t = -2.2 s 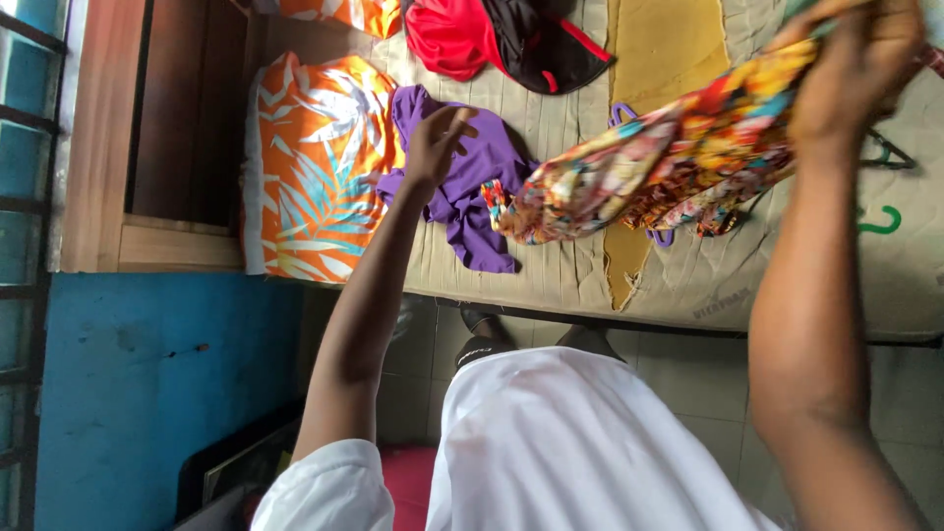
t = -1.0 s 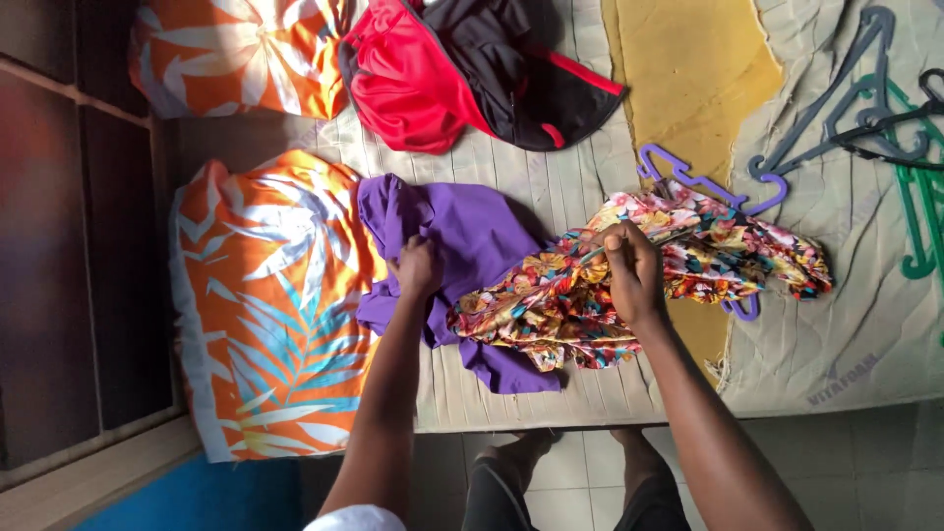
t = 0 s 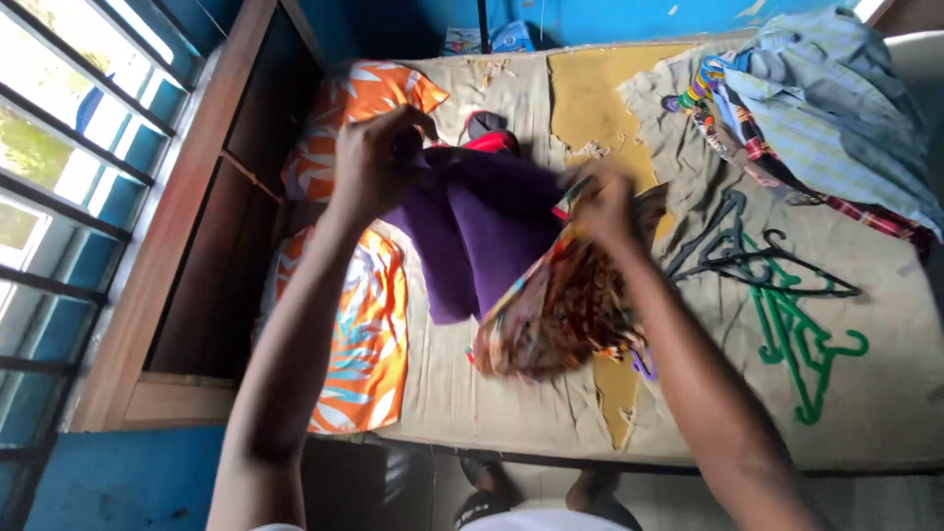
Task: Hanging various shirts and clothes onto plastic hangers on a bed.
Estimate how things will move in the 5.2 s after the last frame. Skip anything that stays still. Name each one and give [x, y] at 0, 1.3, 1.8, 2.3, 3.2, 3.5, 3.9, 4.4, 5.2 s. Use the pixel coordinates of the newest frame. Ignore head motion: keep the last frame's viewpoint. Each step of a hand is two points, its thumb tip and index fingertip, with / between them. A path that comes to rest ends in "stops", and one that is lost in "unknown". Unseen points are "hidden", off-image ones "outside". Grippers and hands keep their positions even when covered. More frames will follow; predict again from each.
multicolored floral garment: [561, 302] [578, 325] [594, 364] [560, 365] [537, 284] [530, 256] [537, 254] [547, 252] [599, 315]
teal plastic hanger: [575, 199] [620, 231] [622, 255] [536, 245] [459, 164] [512, 146] [555, 140] [598, 186] [719, 189]
purple collared shirt: [472, 221] [542, 246] [522, 268] [472, 284] [506, 202] [512, 215] [541, 267] [574, 290] [604, 265]
left hand: [448, 164]/[429, 134] [560, 246]/[566, 217] [570, 276]/[587, 248] [548, 272]/[532, 244] [492, 174]/[480, 158] [526, 164]/[524, 141] [545, 175]/[554, 143] [526, 183]/[540, 162] [466, 172]/[469, 167]
right hand: [583, 188]/[578, 178] [592, 243]/[628, 227] [587, 268]/[625, 252] [553, 252]/[548, 245] [643, 176]/[667, 169] [635, 159]/[644, 156] [586, 186]/[602, 163] [601, 179]/[611, 172] [726, 181]/[737, 188]

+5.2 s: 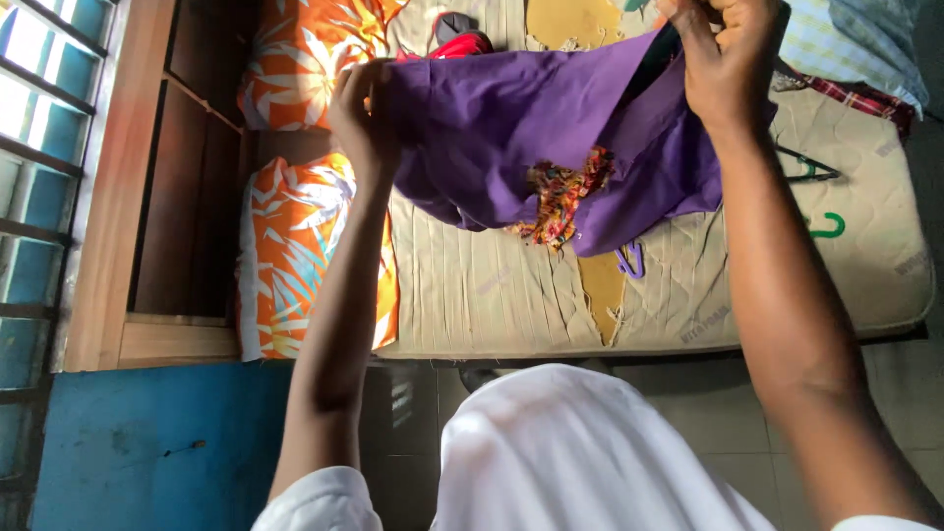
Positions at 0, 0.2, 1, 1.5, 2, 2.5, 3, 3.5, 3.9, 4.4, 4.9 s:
multicolored floral garment: [561, 199] [570, 195] [505, 204] [475, 188] [487, 137] [503, 189] [518, 244] [738, 360] outside outside outside
teal plastic hanger: [656, 15] [679, 22] [447, 16] outside [455, 3] [523, 17] [602, 34] outside outside outside outside
purple collared shirt: [553, 140] [565, 134] [527, 155] [504, 142] [482, 130] [506, 158] [544, 211] [789, 326] outside outside outside
left hand: [383, 82]/[384, 75] [414, 106]/[415, 100] [475, 44]/[461, 32] [445, 1]/outside outside [519, 4]/[518, 2] [594, 56]/[596, 24] [933, 209]/[941, 111] outside outside outside
right hand: [662, 0]/[676, 10] outside/[722, 4] [598, 87]/[651, 22] [618, 94]/[660, 67] [510, 115]/[548, 33] [520, 68]/[556, 37] [605, 117]/[631, 113] [912, 221]/outside outside outside outside

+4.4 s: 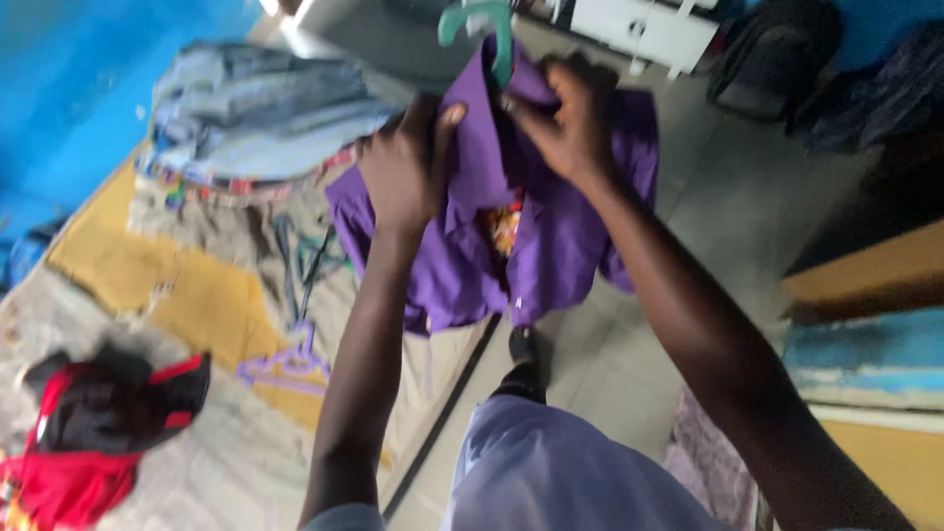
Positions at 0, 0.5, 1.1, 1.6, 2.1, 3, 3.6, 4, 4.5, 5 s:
multicolored floral garment: [501, 227] [550, 147] outside outside outside outside outside outside outside outside
teal plastic hanger: [494, 32] outside outside outside outside outside outside outside [254, 23] [273, 52]
purple collared shirt: [499, 199] [537, 117] outside outside outside outside outside outside [384, 11] [399, 22]
left hand: [461, 108]/[437, 110] [542, 4]/[503, 10] outside outside outside outside outside outside [327, 56]/[313, 63] [344, 87]/[329, 93]
right hand: [504, 99]/[525, 87] [566, 11]/outside outside outside outside outside outside outside [302, 26]/[292, 24] [313, 47]/[306, 45]

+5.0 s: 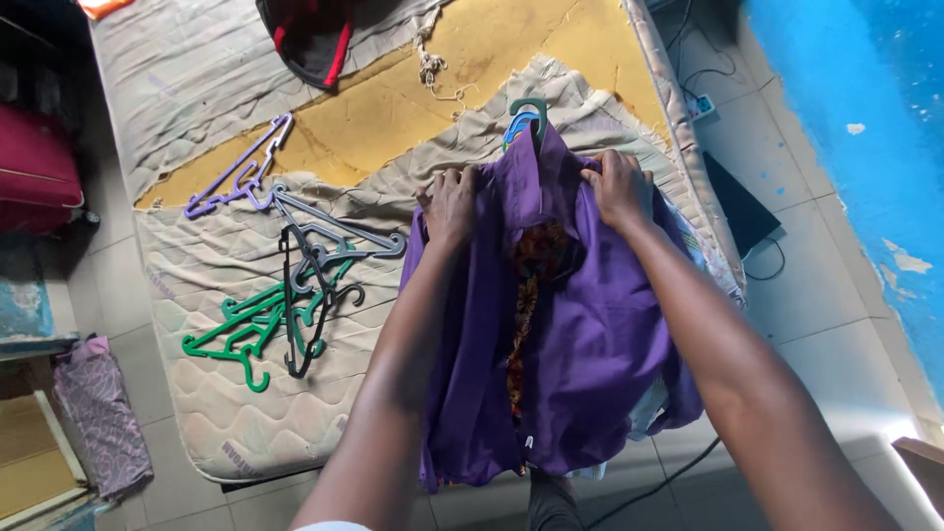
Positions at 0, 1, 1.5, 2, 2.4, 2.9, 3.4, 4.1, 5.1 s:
multicolored floral garment: [528, 288] [587, 379] [587, 379] hidden hidden hidden hidden hidden hidden
teal plastic hanger: [534, 112] [592, 156] hidden hidden hidden hidden hidden hidden hidden
purple collared shirt: [546, 310] [610, 324] stops
left hand: [468, 196]/[473, 171] [474, 283]/[447, 228] [320, 385]/[263, 345] [175, 476]/[85, 447] [150, 424]/[60, 390] [80, 366]/[20, 322] [89, 299]/[55, 250] [65, 176]/[34, 126] outside
right hand: [582, 172]/[598, 161] [460, 236]/[465, 221] [257, 338]/[260, 307] [106, 453]/[111, 413] [64, 402]/[71, 371] outside/[19, 314] outside/[34, 233] outside/[16, 79] outside

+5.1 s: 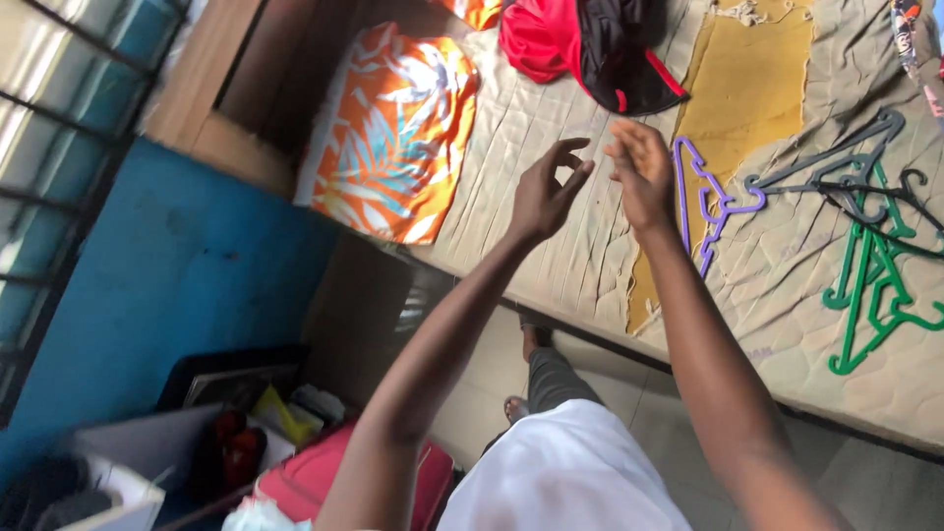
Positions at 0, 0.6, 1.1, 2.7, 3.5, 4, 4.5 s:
red and black jacket: [587, 44] [587, 44] [555, 100] [597, 117] [610, 89] [579, 124] [543, 194]
left hand: [589, 165]/[582, 142] [520, 155]/[511, 138] [519, 149]/[512, 133] outside outside [568, 11]/outside [589, 123]/[596, 105]
right hand: [618, 143]/[624, 123] [530, 140]/[539, 127] [524, 111]/[532, 94] unknown

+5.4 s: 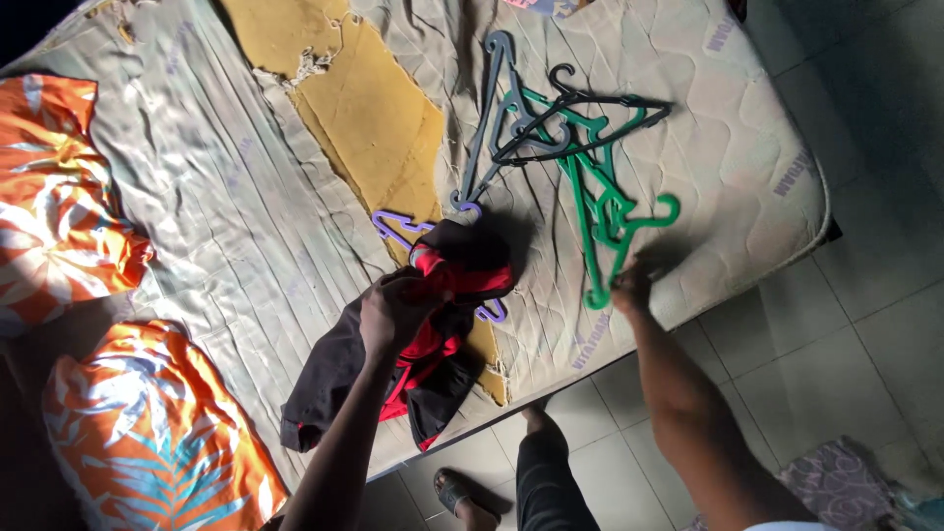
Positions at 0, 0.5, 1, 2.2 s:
red and black jacket: [406, 339] [430, 296] [436, 309] outside
bright green plastic hanger: [612, 236] [601, 205] [603, 195] [203, 517]
left hand: [439, 291]/[417, 276] [404, 271]/[396, 269] [404, 310]/[396, 312] outside
right hand: [603, 280]/[626, 261] [583, 267]/[632, 247] [581, 265]/[601, 256] outside

